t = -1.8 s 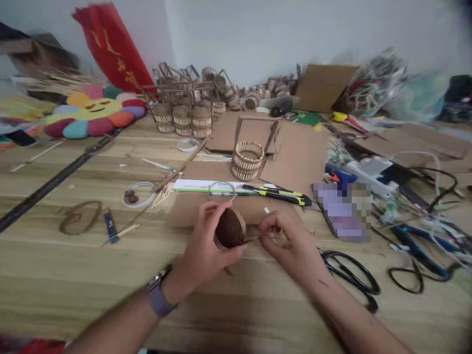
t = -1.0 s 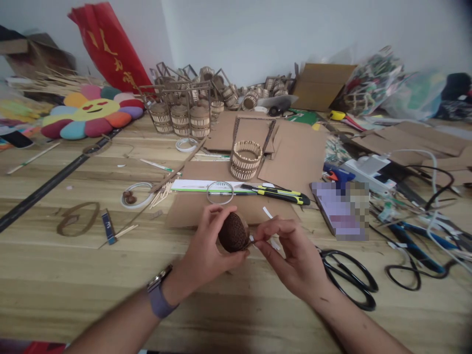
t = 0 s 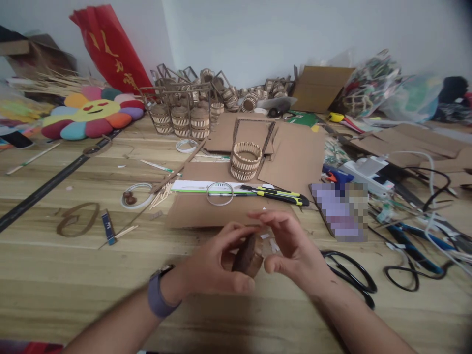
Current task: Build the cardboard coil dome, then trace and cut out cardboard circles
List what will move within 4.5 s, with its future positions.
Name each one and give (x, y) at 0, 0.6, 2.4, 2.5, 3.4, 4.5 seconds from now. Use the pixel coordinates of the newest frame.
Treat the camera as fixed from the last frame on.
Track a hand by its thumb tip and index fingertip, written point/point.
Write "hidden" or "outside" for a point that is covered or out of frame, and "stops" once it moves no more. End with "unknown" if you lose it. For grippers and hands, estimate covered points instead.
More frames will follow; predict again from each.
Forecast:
round brown cardboard coil: (249, 256) (253, 263) (155, 189) (156, 191) (111, 218) (234, 238)
long corrugated cardboard strip: (178, 170) (178, 170) (178, 170) (177, 169) hidden (259, 231)
left hand: (257, 289)/(261, 230) (258, 277)/(267, 269) (164, 175)/(162, 179) (165, 176)/(162, 179) (12, 220)/(158, 188) (232, 237)/(246, 230)
right hand: (260, 266)/(260, 226) (247, 274)/(255, 253) (244, 252)/(242, 253) (243, 253)/(242, 254) (245, 261)/(239, 261) (265, 240)/(258, 229)

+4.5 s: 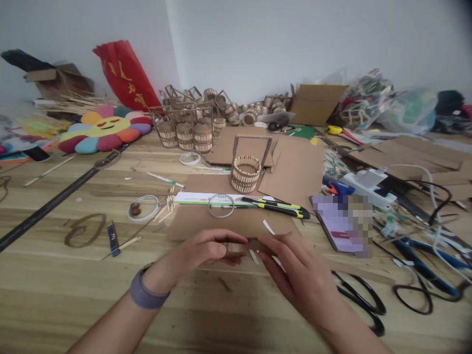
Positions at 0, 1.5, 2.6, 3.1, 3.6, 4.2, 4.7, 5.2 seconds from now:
round brown cardboard coil: (232, 251) (228, 262) (234, 260) (233, 270) (228, 285) (233, 261) (231, 283) (234, 257)
long corrugated cardboard strip: (255, 244) (307, 264) (302, 253) (274, 251) (265, 247) (270, 239) (255, 243) (267, 236)
left hand: (230, 251)/(244, 243) (243, 273)/(252, 264) (243, 284)/(242, 236) (240, 311)/(245, 248) (213, 338)/(246, 256) (249, 300)/(239, 231) (219, 344)/(249, 245) (247, 289)/(238, 229)
right hand: (262, 253)/(256, 242) (245, 270)/(240, 266) (260, 278)/(244, 266) (260, 298)/(242, 278) (258, 286)/(240, 282) (262, 275)/(244, 259) (256, 275)/(245, 284) (258, 271)/(243, 259)

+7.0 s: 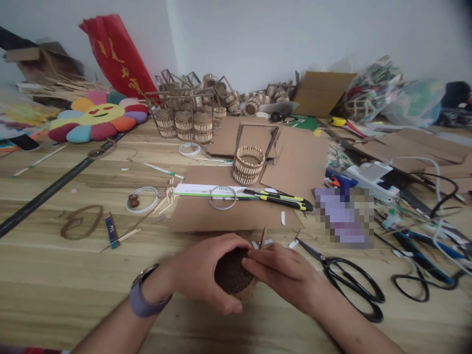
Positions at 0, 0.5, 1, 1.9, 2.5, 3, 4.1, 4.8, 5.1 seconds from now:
round brown cardboard coil: (235, 272) (234, 284) (255, 149) (244, 204) (231, 251) (235, 252) (239, 248) (245, 268) (241, 261)
long corrugated cardboard strip: (263, 239) hidden hidden hidden hidden (260, 255) (276, 255) (287, 288) (278, 277)
left hand: (243, 315)/(256, 254) outside/(257, 253) (226, 219)/(221, 208) (239, 241)/(225, 201) (233, 268)/(242, 231) (235, 273)/(245, 232) (245, 268)/(244, 224) (258, 307)/(260, 245) (251, 300)/(252, 233)
right hand: (253, 270)/(244, 259) (257, 290)/(244, 289) (264, 158)/(260, 158) (269, 225)/(251, 218) (265, 273)/(241, 262) (364, 196)/(351, 191) (256, 262)/(258, 260) (243, 214)/(235, 213) (235, 210)/(227, 207)

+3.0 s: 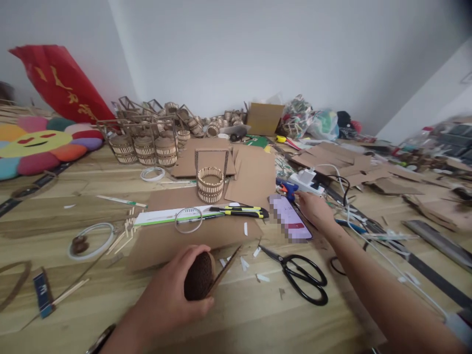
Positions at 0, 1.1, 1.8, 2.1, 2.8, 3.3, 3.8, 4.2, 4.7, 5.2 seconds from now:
round brown cardboard coil: (200, 275) (202, 270) (208, 289) (205, 283) (215, 332) (211, 309) (213, 316) (211, 313) (210, 321) (204, 282)
long corrugated cardboard strip: (224, 271) (233, 268) (245, 297) (237, 289) outside (248, 324) (250, 333) (249, 329) (252, 343) (241, 282)
thin, nearly empty tape roll: (189, 219) (189, 219) (189, 219) (189, 222) (215, 259) (203, 250) (206, 253) (204, 253) (205, 254) (195, 238)
short piece of white tape: hidden hidden hidden hidden hidden (228, 236) (223, 247) (224, 247) (245, 219) (224, 256)
left hand: (201, 298)/(209, 252) (210, 290)/(205, 244) (222, 327)/(221, 261) (215, 322)/(214, 251) outside/(232, 304) outside/(220, 287) outside/(220, 293) outside/(218, 290) outside/(220, 289) (217, 316)/(217, 255)
right hand: (301, 197)/(294, 195) (214, 279)/(216, 277) (208, 233)/(201, 234) (199, 231)/(192, 229) (233, 236)/(225, 219) (239, 222)/(239, 208) (232, 242)/(216, 236) (232, 244)/(218, 240) (241, 221)/(254, 211) (225, 254)/(229, 235)

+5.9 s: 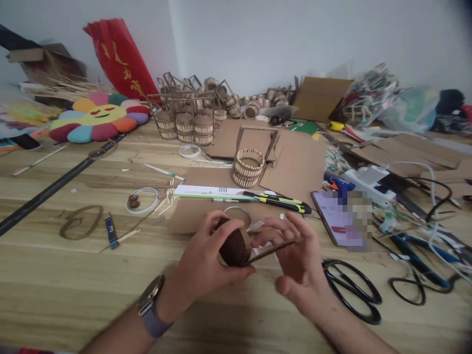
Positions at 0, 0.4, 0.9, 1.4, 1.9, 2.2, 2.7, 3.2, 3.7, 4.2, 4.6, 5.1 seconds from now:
round brown cardboard coil: (235, 244) (233, 238) (240, 242) (243, 246) (243, 248) (244, 250) (245, 253) (243, 254) (246, 256) (242, 249) (243, 246) (238, 239)
long corrugated cardboard strip: (273, 249) (274, 237) (284, 243) (293, 265) (296, 266) (298, 267) (298, 268) (300, 275) (301, 275) (283, 313) (299, 286) (288, 303)
short piece of white tape: (257, 225) (254, 223) (259, 215) (275, 241) (265, 246) (264, 245) (262, 245) (260, 245) (260, 245) (256, 251) (256, 244) (250, 236)
left hand: (250, 267)/(243, 225) (243, 249)/(245, 222) (244, 255)/(246, 218) (245, 267)/(251, 226) (253, 272)/(253, 227) (252, 274)/(254, 227) (255, 278)/(255, 229) (251, 277)/(254, 230) (255, 280)/(255, 229) (253, 274)/(249, 225) (240, 259)/(253, 225) (237, 250)/(245, 216)
right hand: (276, 283)/(287, 217) (248, 251)/(275, 212) (262, 253)/(287, 204) (272, 246)/(270, 210) (264, 251)/(265, 215) (263, 249)/(266, 213) (262, 250)/(267, 214) (262, 254)/(282, 212) (261, 254)/(276, 221) (251, 268)/(266, 223) (277, 240)/(272, 241) (259, 245)/(258, 245)

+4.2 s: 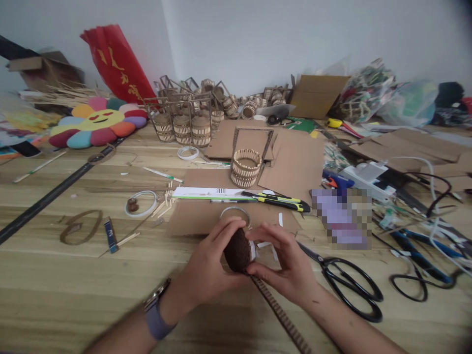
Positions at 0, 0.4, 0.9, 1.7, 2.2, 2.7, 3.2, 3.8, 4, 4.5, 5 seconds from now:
round brown cardboard coil: (239, 250) (240, 246) (236, 240) (236, 242) (237, 245) (237, 243) (237, 242) (238, 244) (240, 244) (231, 241) (237, 248)
long corrugated cardboard strip: (280, 313) (296, 286) (285, 302) (286, 303) (281, 304) (280, 304) (278, 305) (278, 308) (278, 308) (287, 271) (296, 279)
short piece of white tape: (252, 251) (254, 244) (247, 236) (247, 235) (248, 236) (248, 235) (247, 234) (249, 238) (251, 242) (248, 239) (259, 229)
left hand: (250, 274)/(246, 225) (238, 260)/(249, 225) (235, 251)/(241, 216) (234, 252)/(240, 219) (233, 256)/(239, 221) (235, 256)/(241, 220) (233, 253)/(239, 220) (235, 252)/(239, 219) (237, 254)/(242, 221) (231, 253)/(236, 217) (239, 265)/(245, 225)
right hand: (248, 269)/(261, 223) (272, 240)/(268, 241) (256, 245)/(254, 246) (256, 244)/(254, 246) (260, 245)/(252, 244) (262, 246)/(255, 247) (257, 248)/(252, 248) (259, 247)/(257, 251) (261, 247)/(260, 254) (263, 231)/(259, 234) (272, 226)/(267, 231)

